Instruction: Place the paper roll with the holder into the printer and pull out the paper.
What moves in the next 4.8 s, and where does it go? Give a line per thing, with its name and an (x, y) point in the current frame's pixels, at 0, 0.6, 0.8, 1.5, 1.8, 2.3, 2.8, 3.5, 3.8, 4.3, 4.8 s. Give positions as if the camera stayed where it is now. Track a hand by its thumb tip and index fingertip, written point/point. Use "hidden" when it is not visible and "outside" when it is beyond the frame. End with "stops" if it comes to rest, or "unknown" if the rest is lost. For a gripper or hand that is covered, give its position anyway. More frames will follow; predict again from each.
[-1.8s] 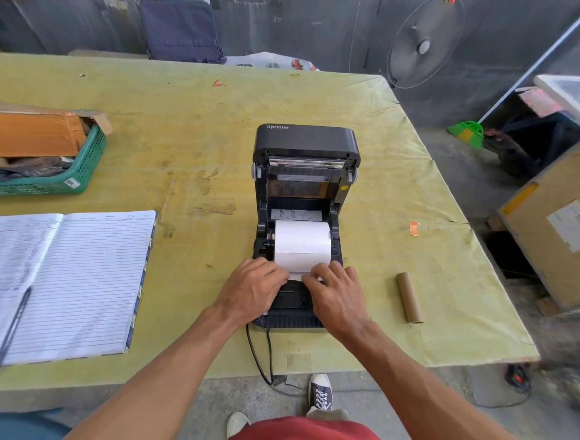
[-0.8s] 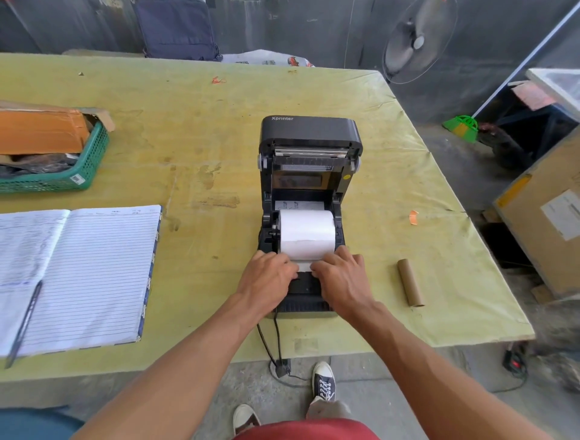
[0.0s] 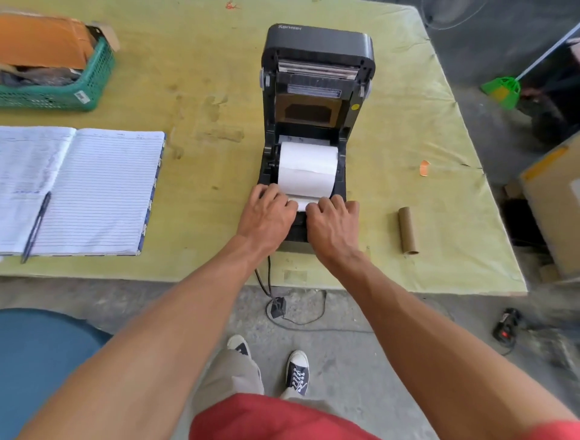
left hand: (272, 217)/(279, 218) (269, 226)/(275, 230) (268, 233)/(274, 233) (263, 242)/(284, 233) (263, 244)/(282, 235) (263, 246)/(289, 220) (253, 259)/(277, 239) (260, 269)/(267, 258) (273, 261)/(287, 248) (277, 246)/(280, 241) (276, 251)/(280, 238)
right hand: (325, 232)/(319, 229) (325, 236)/(318, 234) (325, 241)/(317, 237) (326, 248)/(320, 233) (330, 252)/(324, 244) (329, 249)/(318, 217) (330, 253)/(318, 222) (328, 276)/(315, 236) (342, 246)/(320, 236) (327, 252)/(325, 247) (322, 251)/(323, 244)

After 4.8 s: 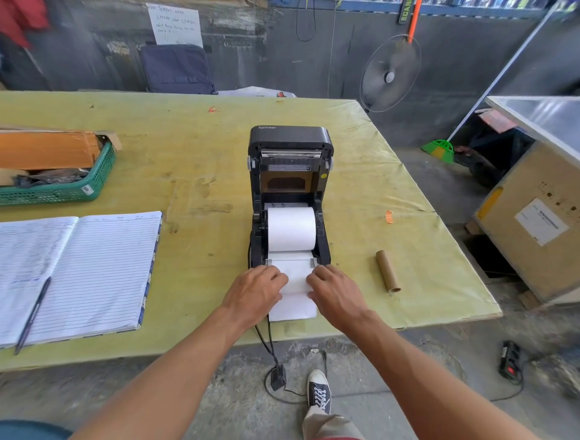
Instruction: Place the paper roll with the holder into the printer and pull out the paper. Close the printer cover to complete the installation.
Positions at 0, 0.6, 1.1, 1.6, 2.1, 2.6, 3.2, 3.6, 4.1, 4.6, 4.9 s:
black printer cover: (290, 157) (290, 157) (290, 149) (291, 152) (295, 192) (296, 220) (293, 237) stops
left hand: (273, 304)/(277, 290) (265, 194)/(264, 188) (260, 122)/(245, 130) (258, 134)/(255, 158) (258, 190)/(254, 206) (260, 204)/(256, 243) (257, 254)/(248, 275) (260, 258)/(251, 269) (259, 258)/(255, 269) (260, 258)/(251, 267) (259, 258)/(249, 264)
right hand: (315, 298)/(316, 291) (322, 213)/(325, 224) (319, 121)/(333, 116) (319, 134)/(320, 149) (327, 189)/(329, 207) (324, 236)/(331, 233) (332, 252)/(352, 271) (329, 259)/(340, 281) (325, 259)/(332, 281) stops

